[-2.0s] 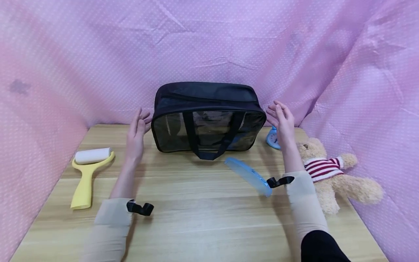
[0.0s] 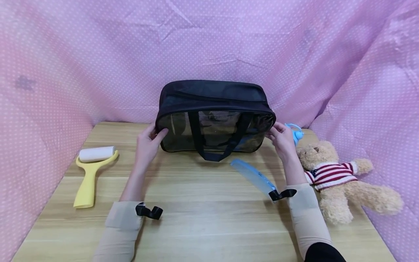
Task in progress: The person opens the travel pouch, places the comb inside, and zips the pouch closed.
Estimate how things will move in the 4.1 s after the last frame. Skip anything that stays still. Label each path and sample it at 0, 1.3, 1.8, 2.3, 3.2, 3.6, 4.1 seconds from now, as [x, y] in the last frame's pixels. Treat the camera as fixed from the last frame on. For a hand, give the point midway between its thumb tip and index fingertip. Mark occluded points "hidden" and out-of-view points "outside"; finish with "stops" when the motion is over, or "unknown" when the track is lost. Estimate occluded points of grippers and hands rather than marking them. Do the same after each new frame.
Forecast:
right hand: [267, 124] [277, 111] [277, 102] [274, 95] [262, 87] [258, 84] [252, 82]

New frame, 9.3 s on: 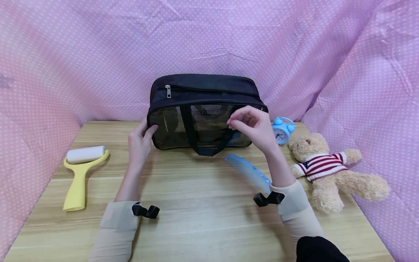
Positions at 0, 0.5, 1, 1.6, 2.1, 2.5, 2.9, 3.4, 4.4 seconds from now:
left hand: [152, 118] [152, 118] [152, 119] [153, 120] [152, 121] [151, 103] [162, 86] [180, 85] [182, 90]
right hand: [231, 121] [243, 139] [244, 158] [248, 169] [249, 173] [249, 173] [250, 172] stops

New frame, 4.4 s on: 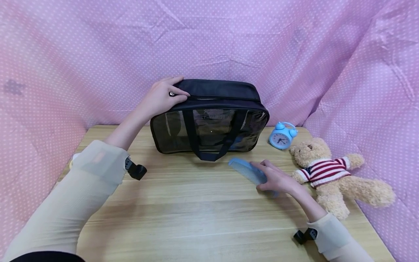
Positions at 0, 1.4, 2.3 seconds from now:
light blue comb: [253, 174] [263, 162] [279, 120]
right hand: [254, 176] [272, 162] [289, 118]

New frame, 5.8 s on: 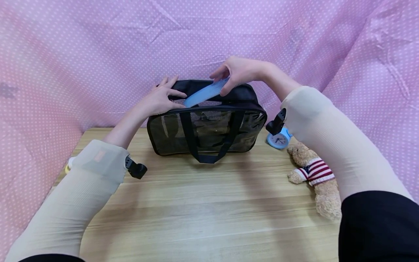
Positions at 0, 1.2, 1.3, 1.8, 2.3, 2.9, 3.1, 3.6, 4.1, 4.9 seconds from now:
left hand: [183, 100] [182, 100] [182, 100] [183, 97] [164, 84] [147, 105] [150, 113] [149, 119] stops
right hand: [213, 84] [212, 81] [212, 81] [211, 79] [206, 73] [197, 70] [191, 72] [177, 84] [167, 97] [170, 92]

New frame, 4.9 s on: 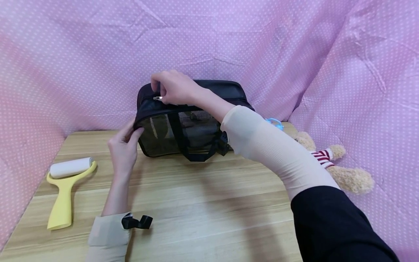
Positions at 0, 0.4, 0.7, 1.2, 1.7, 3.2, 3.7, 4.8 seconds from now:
right hand: [156, 92] [154, 87] [158, 87] [164, 90] [172, 87] [197, 80] [206, 79] [230, 83]

